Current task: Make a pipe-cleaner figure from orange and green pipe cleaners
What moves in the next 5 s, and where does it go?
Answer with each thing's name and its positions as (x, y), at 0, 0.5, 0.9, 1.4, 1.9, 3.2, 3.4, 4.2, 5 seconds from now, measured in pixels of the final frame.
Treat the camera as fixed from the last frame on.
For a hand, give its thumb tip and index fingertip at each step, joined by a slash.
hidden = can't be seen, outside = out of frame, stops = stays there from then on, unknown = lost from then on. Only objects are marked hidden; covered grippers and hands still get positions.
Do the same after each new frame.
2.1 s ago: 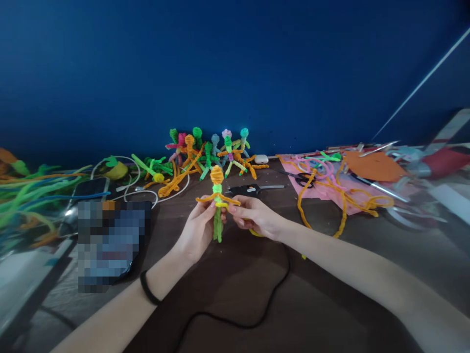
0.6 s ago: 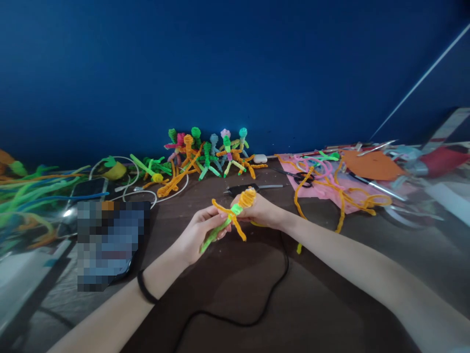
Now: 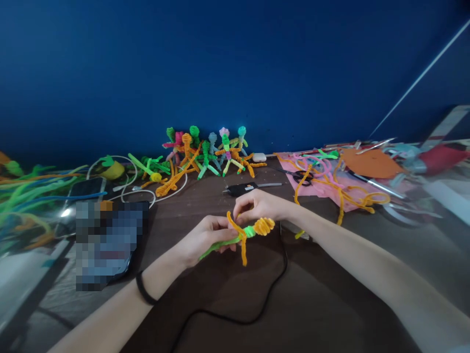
orange and green pipe-cleaner figure: (242, 234) (252, 247) (255, 251) (254, 248) hidden (211, 194) (213, 194) (238, 216) (256, 241)
yellow pipe cleaner: (283, 227) (257, 217) (260, 206) (277, 190) (278, 194) (261, 218) (265, 216) (273, 217) (240, 216)
left hand: (241, 232)/(242, 240) (251, 246)/(254, 254) (254, 251)/(256, 259) (250, 250)/(250, 256) unknown
right hand: (237, 224)/(236, 223) (256, 226)/(252, 230) (248, 220)/(251, 224) (233, 221)/(242, 224) (228, 226)/(237, 231) (240, 216)/(239, 218) (241, 215)/(243, 215) (244, 209)/(246, 210) (241, 218)/(240, 219)

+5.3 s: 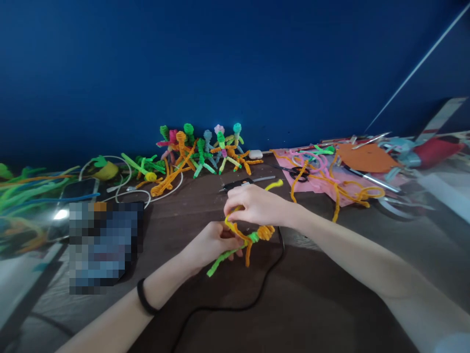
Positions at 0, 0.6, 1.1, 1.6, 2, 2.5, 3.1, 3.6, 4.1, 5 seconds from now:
orange and green pipe-cleaner figure: (247, 240) (216, 217) (205, 198) (203, 196) (202, 194) (209, 198) (218, 207) (218, 205) (219, 207) (216, 200)
yellow pipe cleaner: (245, 205) (259, 191) (226, 213) (215, 213) (216, 214) (239, 213) (259, 217) (261, 219) (259, 215) (218, 189)
left hand: (245, 243)/(244, 246) (225, 220)/(219, 222) (205, 204)/(204, 203) (204, 199)/(201, 202) (204, 198)/(200, 198) (208, 205)/(207, 207) (219, 209)/(225, 214) (220, 207)/(213, 201) (220, 208)/(211, 212) (215, 204)/(211, 190)
right hand: (229, 217)/(230, 220) (217, 224)/(224, 226) (215, 217)/(219, 220) (218, 215)/(225, 218) (215, 217)/(224, 221) (219, 208)/(227, 207) (222, 208)/(224, 207) (221, 206)/(226, 204) (224, 212)/(230, 210) (219, 207)/(223, 205)

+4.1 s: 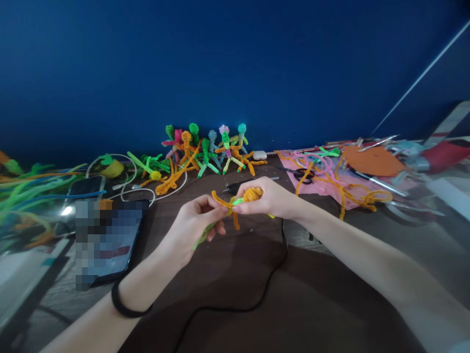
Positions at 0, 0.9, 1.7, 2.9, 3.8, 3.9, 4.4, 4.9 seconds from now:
yellow pipe cleaner: (271, 216) (230, 188) (255, 219) (225, 217) (231, 218) (231, 217) (219, 187) (219, 188)
left hand: (231, 207)/(223, 211) (227, 204)/(223, 190) (227, 207)/(225, 195) (229, 213)/(226, 214) (225, 208)/(221, 206) (226, 208)/(222, 208) (229, 206)/(226, 193) (221, 198)/(221, 182)
right hand: (236, 212)/(241, 209) (231, 206)/(235, 204) (231, 212)/(236, 213) (231, 212)/(238, 221) (228, 210)/(225, 205) (229, 212)/(226, 208) (229, 210)/(228, 210) (231, 211)/(229, 214)

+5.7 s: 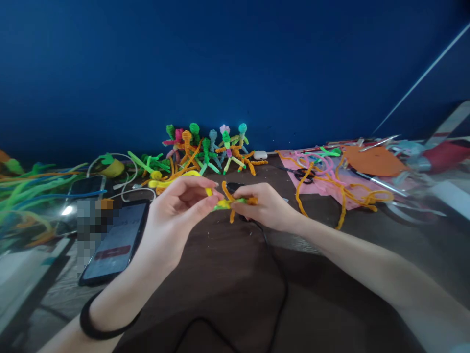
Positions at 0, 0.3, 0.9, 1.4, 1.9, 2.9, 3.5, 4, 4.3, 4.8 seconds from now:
orange and green pipe-cleaner figure: (231, 202) (239, 190) (244, 172) (245, 175) (235, 215) (237, 202) (243, 179) (237, 218) (235, 224) (238, 199)
yellow pipe cleaner: (193, 176) (215, 187) (222, 216) (218, 199) (208, 202) (203, 193) (200, 202) (192, 193) (191, 190) (206, 203)
left hand: (218, 198)/(212, 188) (230, 208)/(220, 199) (234, 214)/(230, 215) (220, 199)/(217, 197) (228, 207)/(229, 205) (218, 193)/(221, 194) (223, 200)/(220, 203) (214, 194)/(214, 196) (216, 192)/(214, 194) (229, 203)/(232, 209)
right hand: (232, 206)/(232, 209) (239, 191)/(244, 198) (251, 173)/(255, 184) (251, 177)/(255, 187) (240, 216)/(238, 219) (237, 203)/(241, 209) (251, 180)/(256, 187) (242, 219)/(241, 221) (239, 225)/(239, 227) (239, 200)/(241, 204)

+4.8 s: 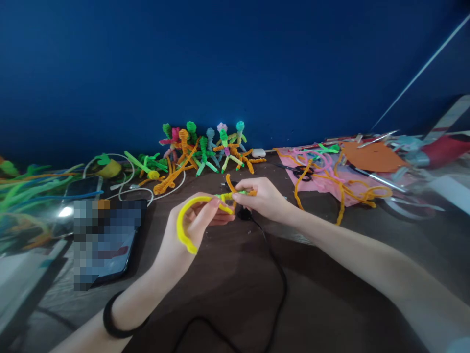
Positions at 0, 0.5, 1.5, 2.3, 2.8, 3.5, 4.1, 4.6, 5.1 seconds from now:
orange and green pipe-cleaner figure: (232, 196) (235, 188) (215, 192) (217, 190) (244, 223) (251, 244) (225, 210) (202, 180) (216, 184)
yellow pipe cleaner: (197, 200) (224, 230) (234, 232) (239, 217) (237, 224) (234, 223) (222, 212) (216, 203) (228, 200)
left hand: (220, 200)/(225, 206) (224, 220)/(233, 214) (218, 201)/(214, 200) (218, 203)/(216, 197) (238, 231)/(226, 225) (240, 245)/(232, 238) (226, 215)/(211, 216) (204, 195)/(186, 201) (212, 199)/(196, 201)
right hand: (233, 197)/(235, 201) (240, 187)/(245, 195) (232, 188)/(236, 190) (230, 200)/(226, 200) (235, 214)/(231, 215) (236, 212)/(238, 219) (225, 215)/(227, 219) (224, 207)/(225, 213) (234, 203)/(233, 208)

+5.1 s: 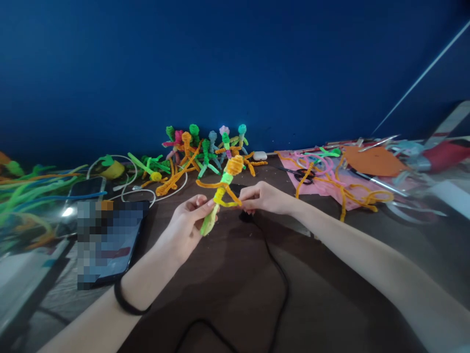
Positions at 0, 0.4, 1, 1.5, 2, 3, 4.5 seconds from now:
orange and green pipe-cleaner figure: (222, 189) (255, 243) (228, 234) (219, 198) (214, 186) (254, 251) (223, 194)
yellow pipe cleaner: (233, 204) (237, 226) (231, 215) (230, 202) (223, 202) (239, 237) (230, 206)
left hand: (218, 204)/(202, 206) (245, 248)/(229, 237) (237, 235)/(225, 226) (215, 209)/(197, 208) (211, 200)/(190, 205) (247, 257)/(244, 249) (216, 209)/(202, 209)
right hand: (238, 207)/(238, 212) (237, 217)/(237, 220) (229, 229)/(234, 231) (235, 201)/(237, 207) (230, 210)/(236, 215) (234, 227)/(235, 229) (239, 212)/(236, 216)

